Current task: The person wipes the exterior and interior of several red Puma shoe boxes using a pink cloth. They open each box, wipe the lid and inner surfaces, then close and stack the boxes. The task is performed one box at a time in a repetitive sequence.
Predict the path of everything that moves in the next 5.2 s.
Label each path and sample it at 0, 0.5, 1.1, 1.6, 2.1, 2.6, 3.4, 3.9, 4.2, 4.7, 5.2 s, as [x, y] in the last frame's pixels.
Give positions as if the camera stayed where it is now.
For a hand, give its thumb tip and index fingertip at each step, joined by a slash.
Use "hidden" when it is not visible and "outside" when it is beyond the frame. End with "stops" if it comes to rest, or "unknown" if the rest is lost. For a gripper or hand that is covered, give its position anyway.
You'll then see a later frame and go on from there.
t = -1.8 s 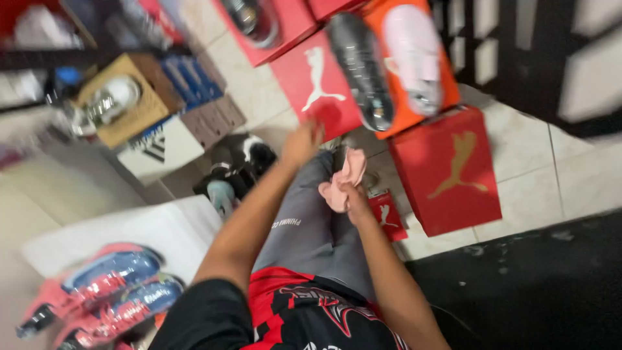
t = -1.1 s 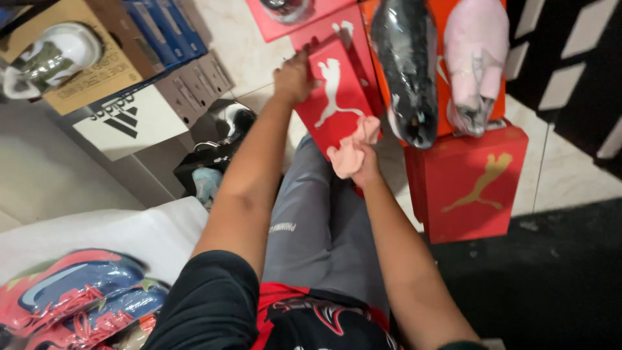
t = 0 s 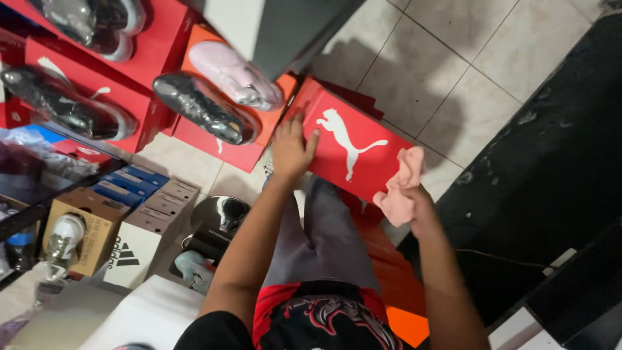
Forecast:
pink cloth: [401, 187] [368, 142] [372, 147] [377, 137] [347, 128] [332, 114] [316, 106] [326, 119] [386, 122] [396, 136] [386, 153]
red Puma shoe box with white logo: [352, 146] [359, 131] [345, 140] [348, 139] [346, 139] [344, 141] [356, 139] [351, 130] [337, 127] [342, 125] [345, 124]
left hand: [318, 130]/[301, 114] [316, 122]/[301, 109] [315, 123]/[311, 110] [308, 117]/[302, 108] [298, 113]/[292, 112] [296, 109]/[291, 109] [269, 102]/[283, 88] [278, 101]/[286, 84] [296, 97]/[291, 87] [301, 97]/[289, 87] [308, 97]/[285, 92]
right hand: [403, 189]/[406, 172] [360, 168]/[375, 139] [367, 152]/[383, 117] [367, 146]/[377, 124] [340, 131]/[344, 100] [328, 122]/[331, 92] [298, 148]/[305, 115] [310, 153]/[313, 124] [366, 130]/[387, 105] [361, 148]/[399, 123] [377, 150]/[415, 138]

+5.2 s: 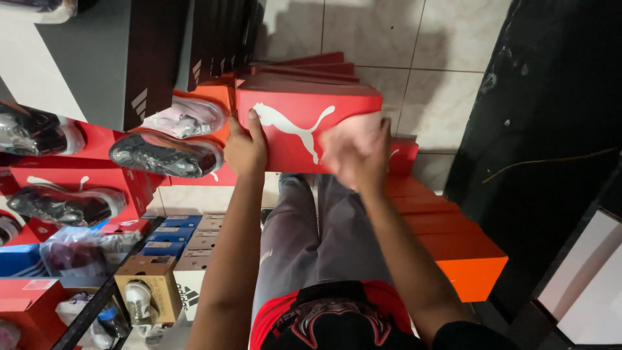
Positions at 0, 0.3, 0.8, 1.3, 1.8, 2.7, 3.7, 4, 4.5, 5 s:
pink cloth: [352, 143] [360, 123] [366, 119] [319, 135] [258, 106] [283, 183] [261, 111] [284, 172] [281, 191] [264, 131]
red Puma shoe box with white logo: [306, 126] [304, 130] [306, 131] [312, 132] [309, 142] [292, 153] [309, 140] stops
left hand: [253, 113]/[237, 114] [262, 115]/[237, 119] [263, 116]/[237, 119] [260, 118]/[240, 111] [271, 124]/[253, 106] [285, 192]/[279, 185] [266, 128]/[262, 115] [289, 185]/[285, 171] [284, 194]/[279, 178] [271, 148]/[273, 138]
right hand: [342, 143]/[376, 119] [358, 123]/[371, 111] [369, 113]/[373, 111] [297, 160]/[319, 123] [309, 144]/[333, 108] [305, 149]/[322, 110] [314, 141]/[336, 113] [310, 140]/[335, 109] [312, 139]/[335, 109] [316, 141]/[340, 112]

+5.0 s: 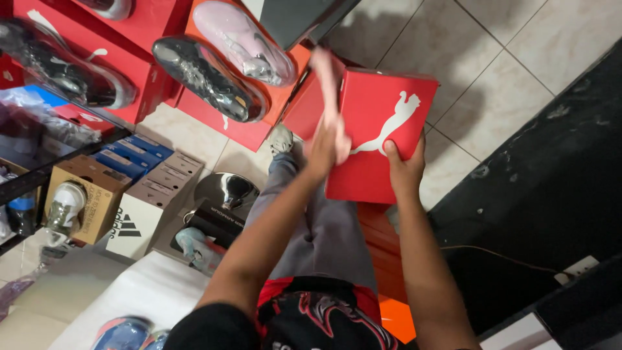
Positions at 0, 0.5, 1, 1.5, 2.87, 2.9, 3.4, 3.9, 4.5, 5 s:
pink cloth: [331, 102] [327, 123] [441, 132] [488, 141] [450, 177] [435, 196] [412, 203] [424, 199] [412, 196] [417, 188]
red Puma shoe box with white logo: [379, 134] [379, 137] [385, 146] [406, 152] [378, 147] [380, 149] [368, 145] [356, 146] [377, 153] [376, 152]
left hand: [334, 124]/[333, 113] [332, 141]/[332, 129] [441, 182]/[444, 141] [475, 169]/[502, 145] [433, 207]/[472, 194] [414, 213]/[447, 205] [396, 214]/[420, 212] [411, 213]/[437, 208] [399, 225]/[413, 212] [409, 212]/[422, 204]
right hand: [387, 140]/[420, 123] [384, 142]/[414, 123] [474, 190]/[449, 172] [446, 229]/[492, 188] [428, 226]/[455, 192] [430, 227]/[459, 191] [426, 223]/[452, 184] [415, 224]/[437, 186] [433, 229]/[462, 181] [432, 228]/[459, 181]

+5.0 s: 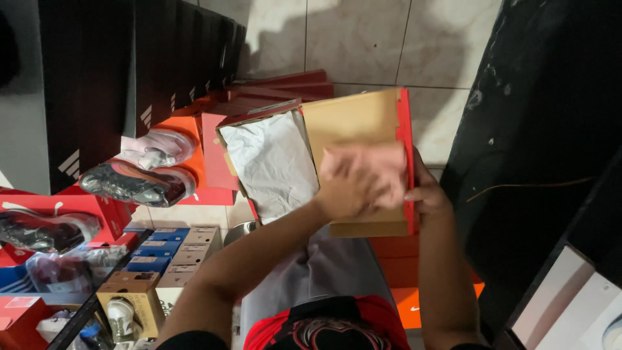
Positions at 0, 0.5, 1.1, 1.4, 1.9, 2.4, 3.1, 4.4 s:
pink cloth: [369, 173] [370, 173] [378, 200] [365, 143] [364, 127] [371, 162] [349, 204] [189, 191]
red Puma shoe box with white logo: [315, 164] [313, 165] [324, 168] [323, 167] [330, 161] [331, 175] [322, 173] [275, 149]
left hand: [376, 199]/[384, 185] [378, 197]/[381, 182] [367, 232]/[383, 221] [371, 184]/[383, 161] [378, 162]/[382, 134] [375, 191]/[386, 166] [356, 225]/[361, 219] [205, 171]/[204, 147]
right hand: [407, 201]/[408, 145] [404, 202]/[406, 143] [413, 204]/[415, 148] [412, 199]/[411, 150] [416, 198]/[417, 148] [412, 211]/[412, 159] [383, 211]/[390, 138] [322, 156]/[336, 144]

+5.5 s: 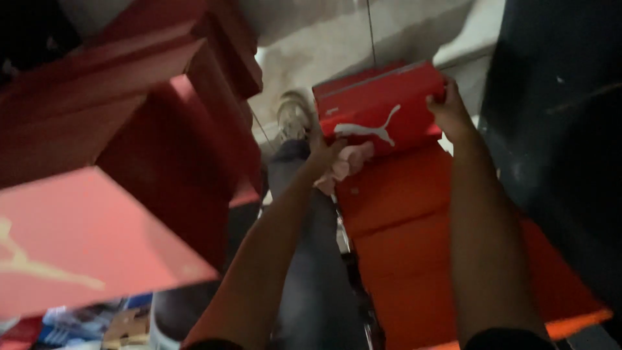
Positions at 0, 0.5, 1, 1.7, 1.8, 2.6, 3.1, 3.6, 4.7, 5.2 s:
pink cloth: [345, 163] [344, 162] [325, 155] outside outside [183, 215] [194, 207] [189, 211] [85, 313] outside
red Puma shoe box with white logo: [379, 115] [374, 121] [362, 135] stops
red Puma shoe box with white logo: outside outside outside outside outside [114, 204] [147, 185] [154, 186] outside outside
left hand: [351, 139]/[335, 122] [332, 149]/[330, 147] [323, 137]/[317, 133] outside outside [99, 218]/[84, 216] [120, 212]/[94, 215] [129, 210]/[117, 208] outside outside
right hand: [420, 98]/[434, 80] [418, 100]/[428, 91] [420, 72]/[438, 68] outside outside [170, 211]/[179, 203] [173, 195]/[179, 185] [166, 198]/[175, 192] [33, 296]/[51, 274] outside

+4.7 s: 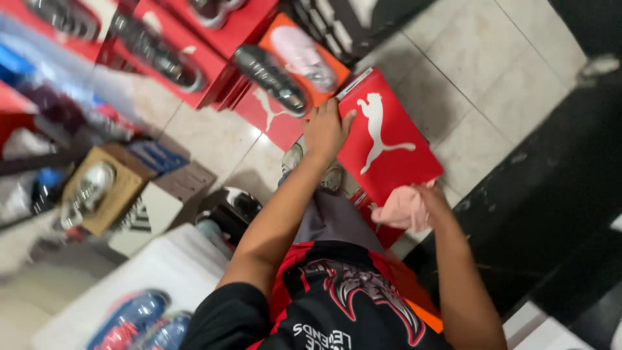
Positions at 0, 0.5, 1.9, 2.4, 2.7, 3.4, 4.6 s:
pink cloth: [404, 207] [441, 182] [445, 155] [408, 101] [455, 150] [458, 151] [446, 150]
red Puma shoe box with white logo: [382, 138] [404, 138] [425, 136] [421, 155] [418, 141] [414, 139] [435, 130]
left hand: [354, 115]/[335, 106] [374, 113]/[353, 103] [404, 91]/[390, 99] [396, 109]/[387, 100] [400, 101]/[386, 98] [392, 100]/[378, 94] [389, 86]/[393, 76]
right hand: [410, 180]/[413, 178] [447, 176]/[476, 167] [413, 173]/[430, 155] [400, 98]/[410, 92] [445, 141]/[448, 139] [445, 143]/[447, 132] [414, 171]/[421, 148]

